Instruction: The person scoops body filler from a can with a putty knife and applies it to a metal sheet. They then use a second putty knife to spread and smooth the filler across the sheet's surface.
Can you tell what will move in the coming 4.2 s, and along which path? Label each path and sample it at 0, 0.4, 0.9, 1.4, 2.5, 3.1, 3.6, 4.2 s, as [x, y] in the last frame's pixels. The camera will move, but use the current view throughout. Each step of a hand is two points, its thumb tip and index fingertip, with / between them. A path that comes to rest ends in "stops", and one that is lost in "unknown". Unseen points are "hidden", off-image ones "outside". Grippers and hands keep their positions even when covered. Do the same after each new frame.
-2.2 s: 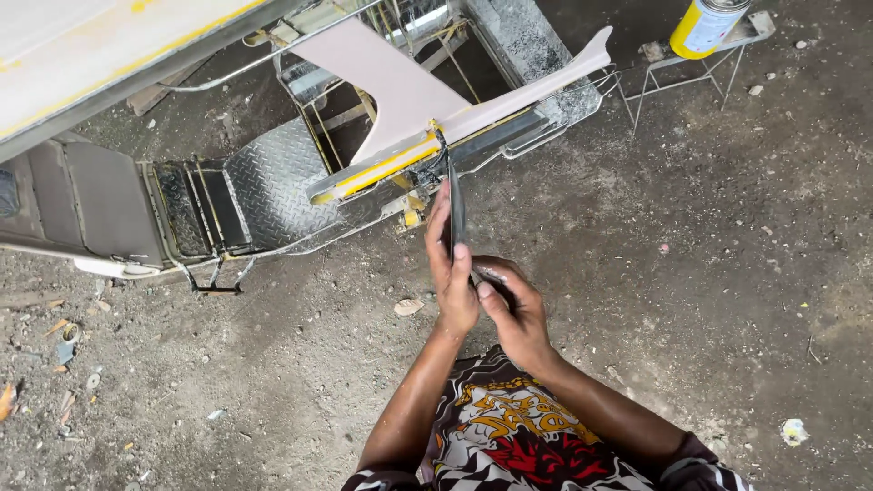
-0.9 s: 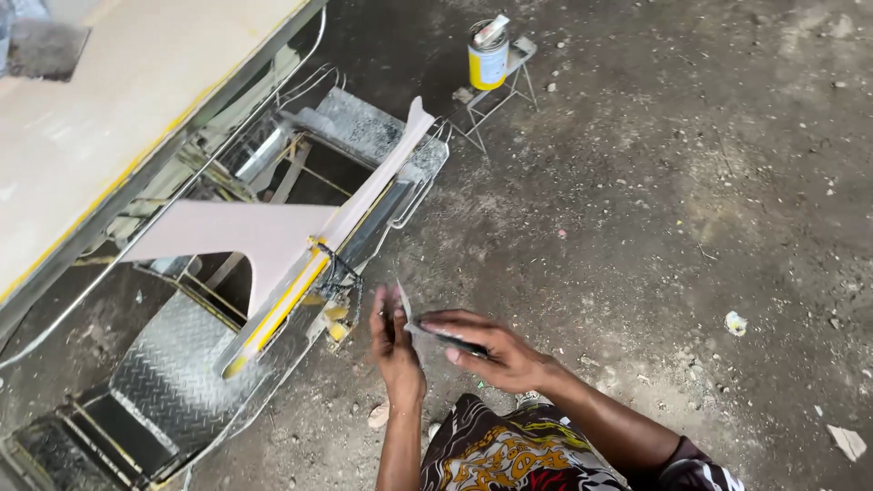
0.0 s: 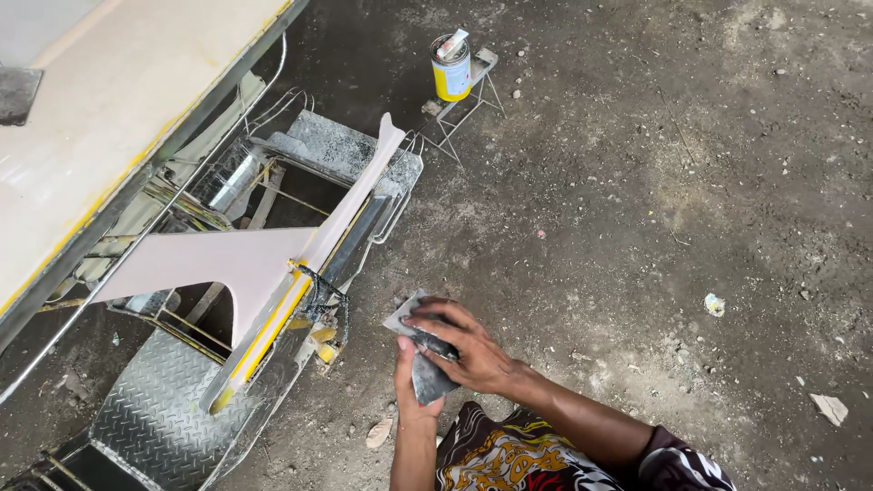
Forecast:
steel putty knife blade: [430, 381] [426, 400] [440, 394] [471, 342] [389, 273] [415, 269] [417, 261] [422, 270]
steel putty knife with black grip: [420, 327] [435, 351] [447, 347] [477, 297] [426, 324] [449, 305] stops
left hand: [399, 340]/[415, 312] [417, 364]/[421, 327] [437, 354]/[446, 323] [467, 302]/[474, 277] [418, 338]/[398, 237] [459, 332]/[420, 230] [465, 326]/[425, 224] [470, 328]/[426, 227]
right hand: [419, 354]/[405, 324] [454, 414]/[417, 304] [474, 411]/[431, 305] [496, 356]/[475, 277] [431, 337]/[416, 309] [452, 314]/[438, 290] [461, 315]/[446, 293] [455, 313]/[442, 288]

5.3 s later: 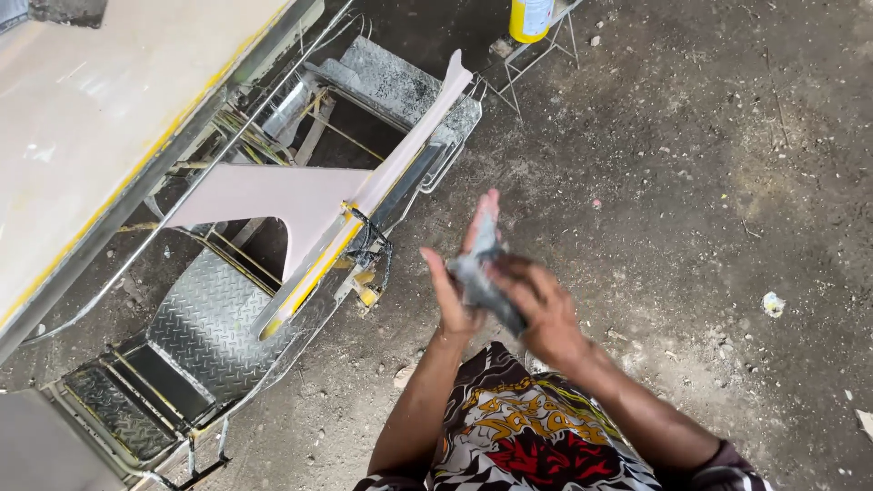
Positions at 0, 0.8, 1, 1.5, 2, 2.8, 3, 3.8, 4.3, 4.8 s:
steel putty knife blade: [482, 243] [447, 275] [434, 273] [453, 264] [450, 264] [461, 263] [477, 295] [477, 321] [430, 297] [413, 291]
steel putty knife with black grip: [487, 291] [523, 255] [531, 280] [478, 313] [460, 325] [472, 296] [480, 268] [522, 270] [450, 366] [442, 349]
left hand: [418, 250]/[484, 200] [368, 267]/[437, 212] [356, 269]/[421, 212] [388, 263]/[440, 212] [389, 259]/[451, 212] [400, 262]/[473, 223] [425, 270]/[470, 231] [474, 306]/[473, 264] [370, 293]/[426, 251] [358, 300]/[412, 243]
right hand: [501, 296]/[497, 269] [526, 284]/[531, 241] [537, 297]/[534, 269] [496, 320]/[484, 303] [488, 338]/[459, 300] [489, 312]/[469, 272] [494, 297]/[481, 249] [503, 306]/[511, 276] [462, 369]/[436, 347] [472, 355]/[435, 326]

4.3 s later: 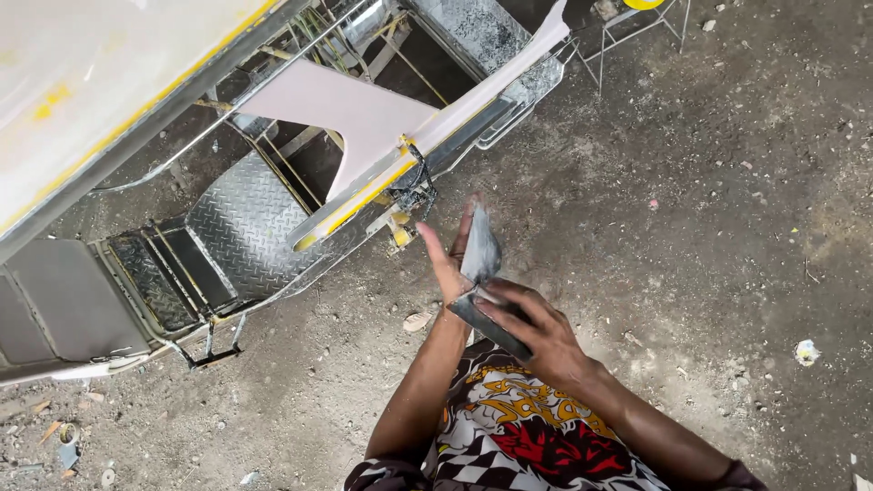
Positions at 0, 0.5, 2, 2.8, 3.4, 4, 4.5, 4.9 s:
steel putty knife blade: [480, 250] [471, 238] [483, 247] [495, 249] [488, 275] [504, 253] [502, 256] [507, 260]
steel putty knife with black grip: [487, 322] [480, 304] [589, 262] [538, 267] [579, 255] [535, 316] [546, 294] [557, 291]
left hand: [421, 231]/[489, 203] [416, 234]/[481, 190] [461, 285]/[486, 189] [527, 314]/[489, 195] [469, 271]/[477, 265] [476, 249]/[492, 259] [486, 257]/[481, 238] [448, 264]/[437, 259]
right hand: [496, 328]/[480, 300] [508, 317]/[481, 280] [577, 274]/[577, 257] [533, 280]/[527, 264] [579, 251]/[588, 237] [534, 294]/[545, 288] [550, 279]/[548, 261] [559, 278]/[559, 258]

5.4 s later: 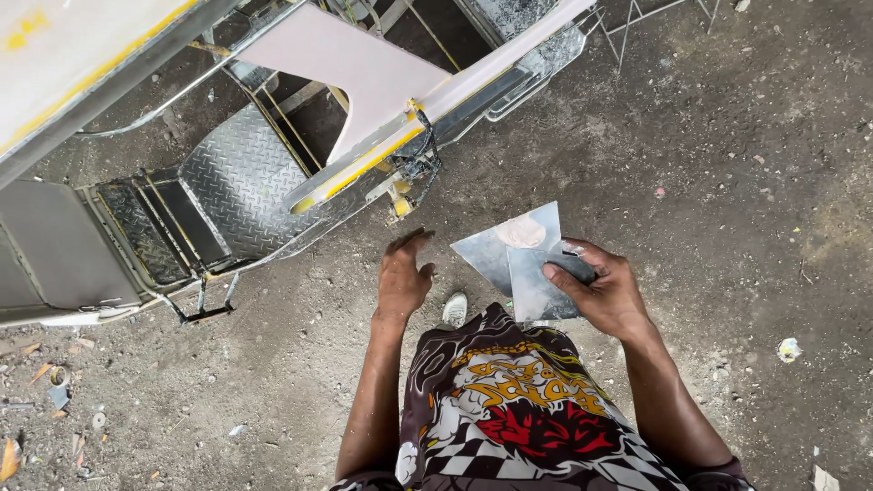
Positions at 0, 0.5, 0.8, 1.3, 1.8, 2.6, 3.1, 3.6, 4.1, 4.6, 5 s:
steel putty knife blade: [496, 248] [449, 258] [411, 269] [399, 258] [456, 269] [470, 248] [473, 267] [477, 266] [463, 237] [431, 228] [427, 253]
steel putty knife with black grip: [544, 282] [498, 290] [459, 298] [478, 248] [510, 244] [520, 246] [526, 263] [523, 268] [512, 259] [490, 279] [476, 284]
left hand: [435, 263]/[430, 231] [388, 266]/[388, 244] [376, 286]/[401, 256] [379, 257]/[394, 233] [463, 286]/[467, 266] [484, 251]/[477, 247] [485, 272]/[473, 266] [489, 277]/[485, 259] [477, 245]/[466, 232] [401, 239]/[420, 224] [339, 255]/[409, 227]
right hand: [548, 273]/[550, 248] [500, 278]/[502, 253] [466, 281]/[462, 253] [494, 234]/[494, 223] [500, 256]/[506, 206] [514, 249]/[516, 227] [526, 264]/[520, 242] [535, 270]/[515, 251] [516, 255]/[516, 214] [511, 290]/[486, 287] [500, 292]/[459, 289]

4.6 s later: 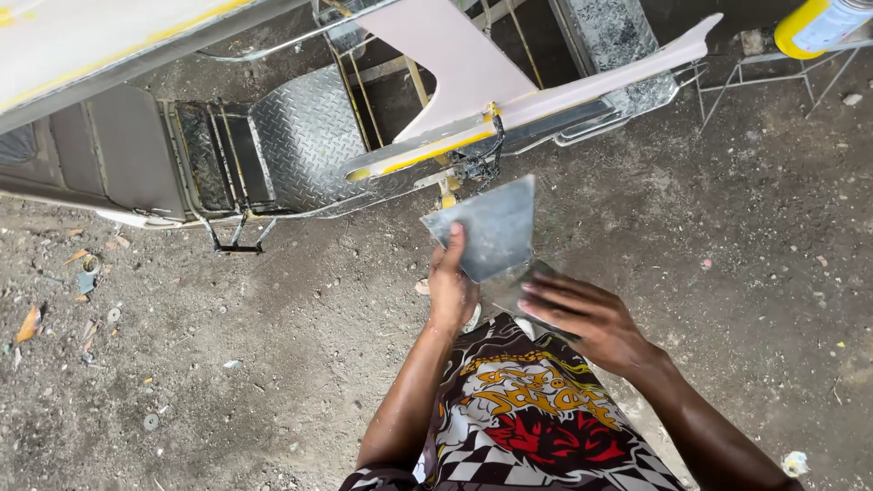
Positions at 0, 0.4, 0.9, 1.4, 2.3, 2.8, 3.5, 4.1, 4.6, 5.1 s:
steel putty knife blade: [487, 229] [482, 251] [475, 241] [473, 229] [464, 222] [462, 220] [462, 227] [490, 288] [490, 323] [498, 265]
steel putty knife with black grip: [529, 296] [515, 296] [485, 314] [481, 304] [474, 290] [482, 267] [464, 298] [502, 242] [563, 226] [570, 259]
left hand: [457, 232]/[476, 222] [399, 229]/[472, 222] [385, 232]/[474, 176] [381, 233]/[474, 167] [368, 224]/[446, 160] [377, 221]/[450, 164] [376, 212]/[457, 169] [490, 266]/[492, 220] [505, 309]/[516, 295] [496, 254]/[495, 238]
right hand: [546, 313]/[524, 302] [535, 311]/[499, 296] [499, 320]/[467, 310] [477, 316]/[468, 292] [481, 303]/[463, 269] [492, 274]/[471, 240] [479, 295]/[465, 262] [517, 262]/[503, 212] [568, 211]/[580, 200] [563, 263]/[571, 256]

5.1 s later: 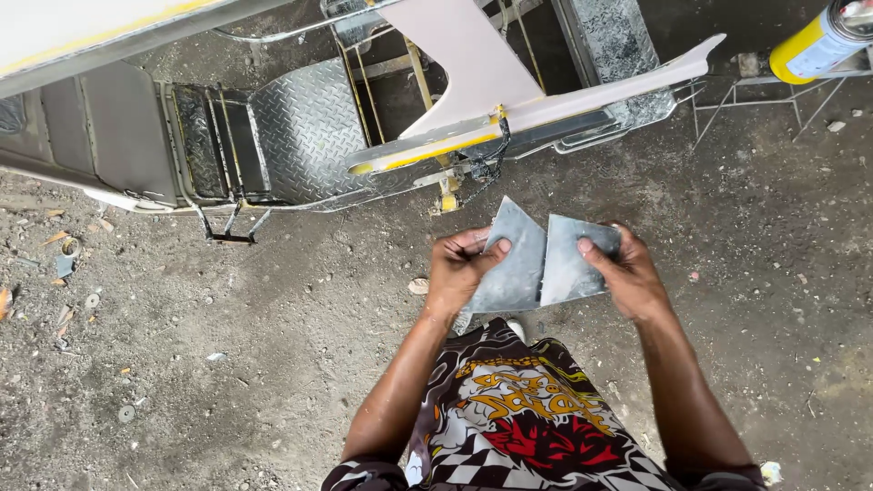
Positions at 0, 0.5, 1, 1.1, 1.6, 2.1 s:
steel putty knife blade: [509, 262] [514, 260] [513, 262] [515, 262] [515, 282] [490, 250]
steel putty knife with black grip: [577, 259] [568, 267] [556, 276] [557, 277] [557, 271] [564, 238]
left hand: [508, 250]/[506, 235] [485, 226]/[474, 207] [450, 342]/[443, 351] [453, 352]/[442, 355] [516, 280]/[528, 245] [488, 242]/[493, 201]
right hand: [571, 263]/[578, 257] [567, 257]/[575, 236] [558, 276]/[563, 262] [557, 272]/[563, 259] [556, 275]/[546, 257] [556, 248]/[569, 241]

